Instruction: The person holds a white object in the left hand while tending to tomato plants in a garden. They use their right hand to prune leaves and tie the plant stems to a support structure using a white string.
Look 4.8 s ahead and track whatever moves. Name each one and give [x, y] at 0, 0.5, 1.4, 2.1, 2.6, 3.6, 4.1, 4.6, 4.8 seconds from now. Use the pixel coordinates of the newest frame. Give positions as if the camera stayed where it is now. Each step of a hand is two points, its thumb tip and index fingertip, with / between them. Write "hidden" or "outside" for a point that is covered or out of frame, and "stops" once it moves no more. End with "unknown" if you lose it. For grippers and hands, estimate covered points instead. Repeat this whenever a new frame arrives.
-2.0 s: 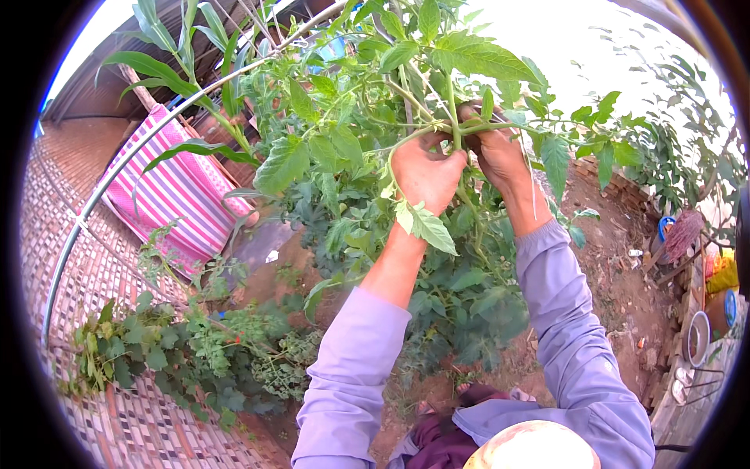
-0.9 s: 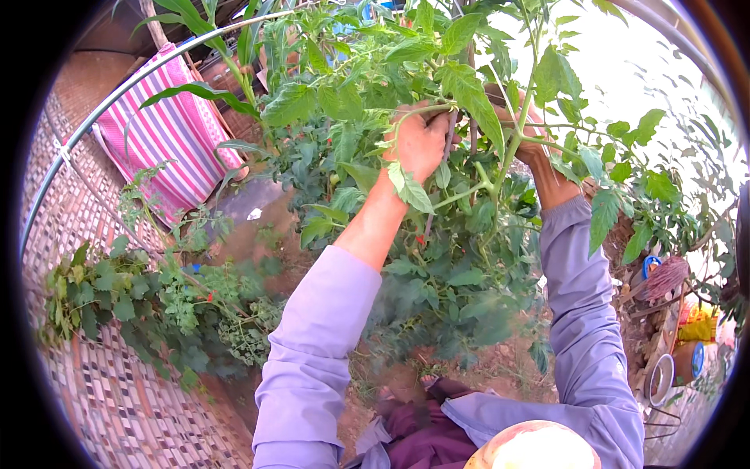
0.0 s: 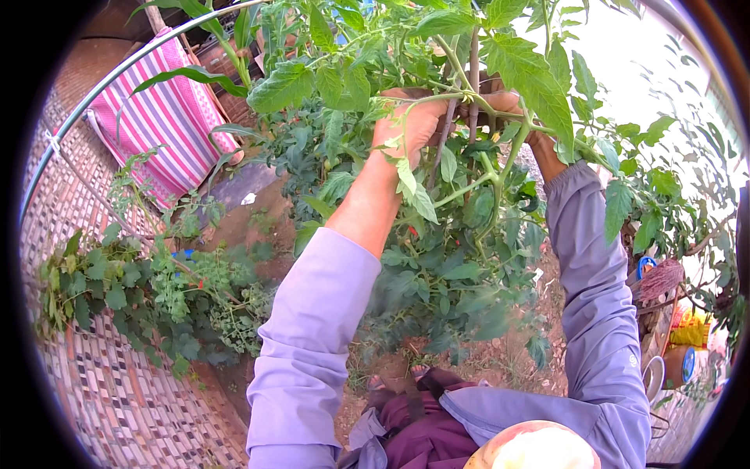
white string: hidden hidden hidden hidden [555, 146] [559, 171] [556, 152] [549, 140] [552, 133]
left hand: [456, 100]/[455, 106] [450, 101]/[453, 107] [442, 106]/[444, 108] [428, 107]/[427, 106] [422, 109]/[422, 107] [412, 116]/[408, 107] [413, 114]/[416, 104] [412, 116]/[409, 108] [401, 141]/[389, 133]
right hand: [473, 103]/[460, 105] [468, 102]/[453, 104] [512, 107]/[453, 81] [457, 106]/[438, 76] [481, 98]/[469, 96] [518, 124]/[512, 123] [477, 89]/[465, 82] [475, 89]/[462, 90] [470, 97]/[460, 99]

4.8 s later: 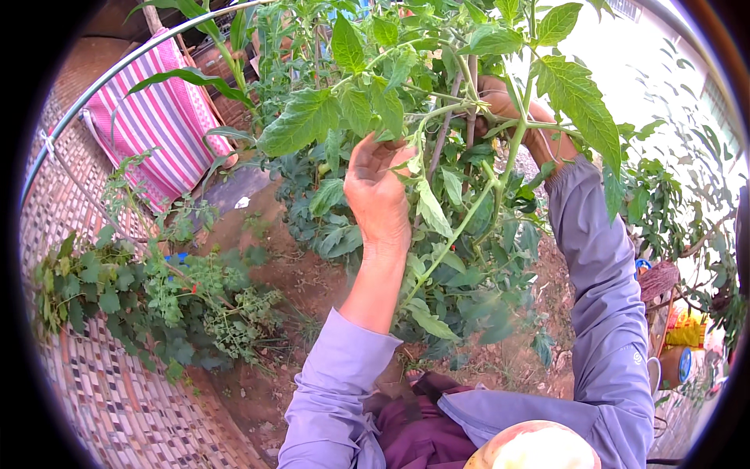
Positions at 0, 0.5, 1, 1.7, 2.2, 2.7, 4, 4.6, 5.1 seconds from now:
white string: [553, 138] hidden hidden hidden hidden hidden hidden hidden [425, 158]
left hand: [403, 145]/[391, 136] [419, 122]/[414, 123] [433, 114]/[433, 119] [427, 119]/[429, 122] [422, 119]/[422, 111] [433, 121]/[430, 119] [440, 139]/[407, 119] [413, 132]/[398, 116] [429, 128]/[431, 131]
right hand: [471, 101]/[461, 103] [451, 124]/[443, 117] [475, 110]/[459, 95] [469, 99]/[455, 96] [481, 98]/[465, 99] [540, 118]/[523, 109] [447, 143]/[456, 137] [443, 146]/[450, 137] [437, 195]/[428, 174]

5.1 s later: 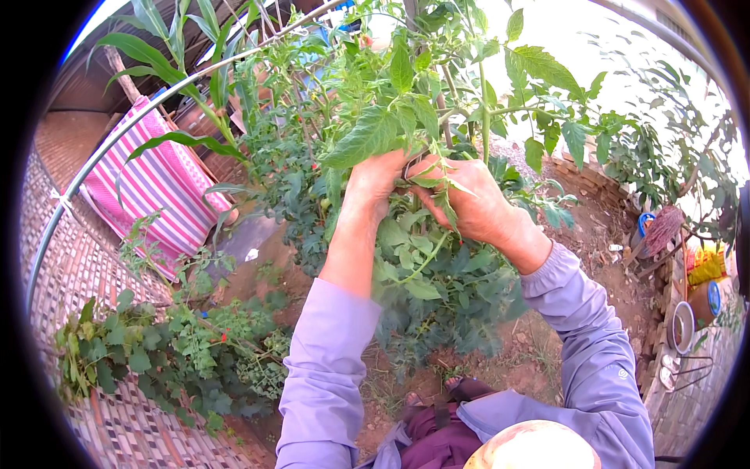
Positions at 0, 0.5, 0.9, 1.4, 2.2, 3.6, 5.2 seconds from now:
white string: [410, 168] [407, 176] hidden hidden hidden [436, 167] [472, 140]
left hand: [408, 141]/[410, 144] [407, 151]/[406, 147] [402, 157]/[398, 149] [393, 153]/[389, 154] [421, 159]/[420, 151] [419, 165]/[423, 159] [439, 170]/[439, 134]
right hand: [428, 195]/[415, 179] [455, 164]/[449, 144] [433, 156]/[429, 138] [434, 149]/[440, 144] [436, 131]/[447, 147] [449, 174]/[442, 168] [497, 145]/[487, 158]

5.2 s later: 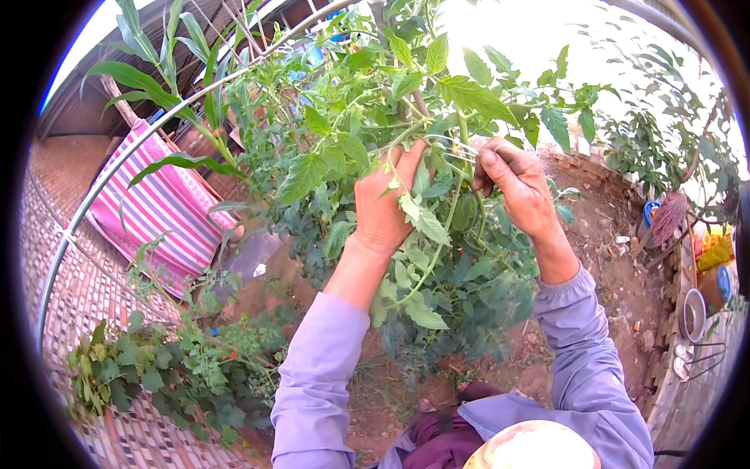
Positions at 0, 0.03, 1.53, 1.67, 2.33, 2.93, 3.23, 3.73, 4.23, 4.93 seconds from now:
white string: [459, 149] [461, 147] [480, 161] [481, 166] [465, 145] [430, 100] [420, 98] [443, 105] [456, 154] [433, 112]
left hand: [429, 182]/[425, 145] [430, 183]/[426, 147] [436, 152]/[446, 140] [438, 151]/[445, 143] [436, 147]/[437, 140] [429, 135]/[430, 130] [431, 130]/[430, 127] [431, 127]/[431, 122] [440, 138]/[442, 120] [438, 133]/[432, 130]
right hand: [485, 152]/[476, 166] [486, 149]/[477, 163] [525, 153]/[511, 165] [512, 169]/[525, 153] [490, 151]/[489, 146] [435, 91]/[432, 84] [423, 92]/[426, 87] [460, 85]/[462, 85] [475, 174]/[470, 167] [435, 94]/[434, 88]

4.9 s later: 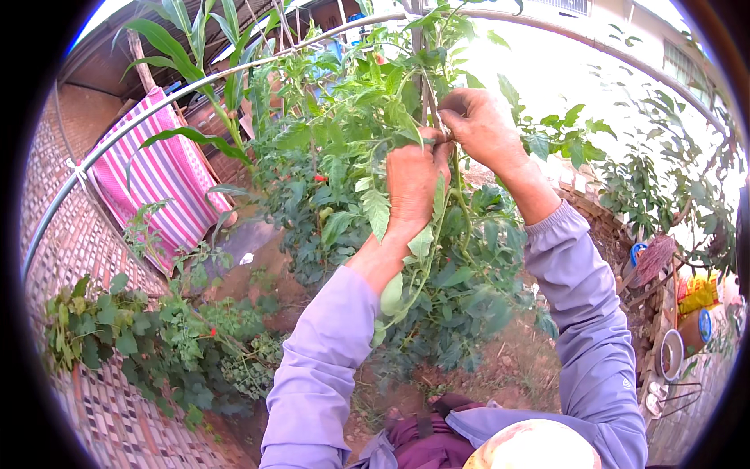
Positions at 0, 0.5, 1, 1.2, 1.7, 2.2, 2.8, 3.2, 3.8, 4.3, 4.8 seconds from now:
partly eaten apple: [533, 447] [533, 447] [533, 447] [533, 447] [533, 447] [470, 457] outside [381, 428] [320, 416] [314, 407] [320, 404]
white string: [443, 127] [436, 122] [458, 122] [461, 155] [480, 193] hidden hidden hidden hidden hidden hidden
left hand: [444, 146]/[440, 143] [443, 143]/[440, 140] [446, 141]/[442, 138] [449, 142]/[444, 138] [383, 368]/[478, 301] [270, 439]/[413, 413] [223, 409]/[267, 394] [259, 402]/[330, 358] [271, 403]/[311, 378] [275, 401]/[307, 375] [284, 401]/[311, 375]
right hand: [447, 111]/[447, 106] [436, 118]/[442, 117] [466, 117]/[470, 116] [471, 152]/[478, 151] [485, 207]/[492, 205] [501, 269]/[506, 272] [466, 367]/[470, 368] [448, 381]/[453, 380] [452, 315]/[457, 307] [409, 193]/[429, 165] [407, 158]/[431, 137]

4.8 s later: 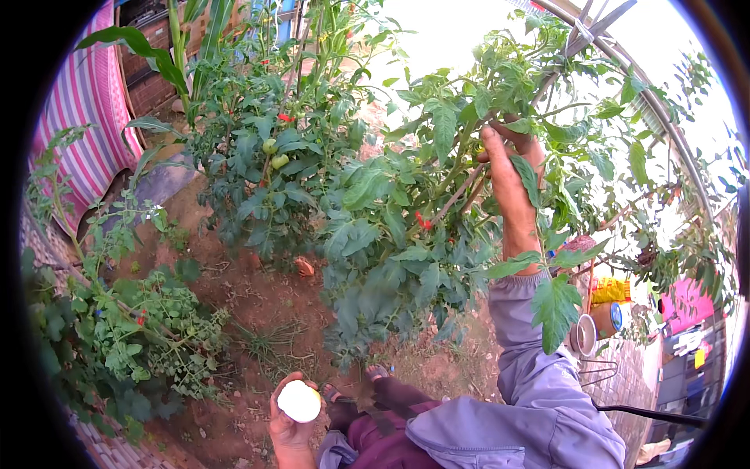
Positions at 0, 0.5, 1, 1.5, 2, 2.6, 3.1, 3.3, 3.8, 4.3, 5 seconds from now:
partly eaten apple: [300, 401] [294, 394] [300, 391] [300, 389] [304, 393] [319, 412] [359, 417] [378, 406] [403, 395] [405, 383] [378, 416]
left hand: [287, 418]/[298, 373] [287, 414]/[297, 369] [295, 410]/[303, 370] [294, 409]/[301, 370] [298, 412]/[305, 370] [314, 430]/[325, 387] [347, 446]/[356, 400] [371, 447]/[372, 400] [418, 440]/[408, 398] [423, 437]/[412, 394] outside/[363, 438]
right hand: [485, 130]/[501, 116] [477, 117]/[476, 115] [496, 130]/[511, 125] [499, 118]/[512, 131] [444, 218]/[455, 220] [399, 381]/[405, 375] [409, 400]/[413, 395] [418, 393]/[421, 388] [436, 382]/[437, 376] [436, 373]/[436, 367] [406, 405]/[408, 399]

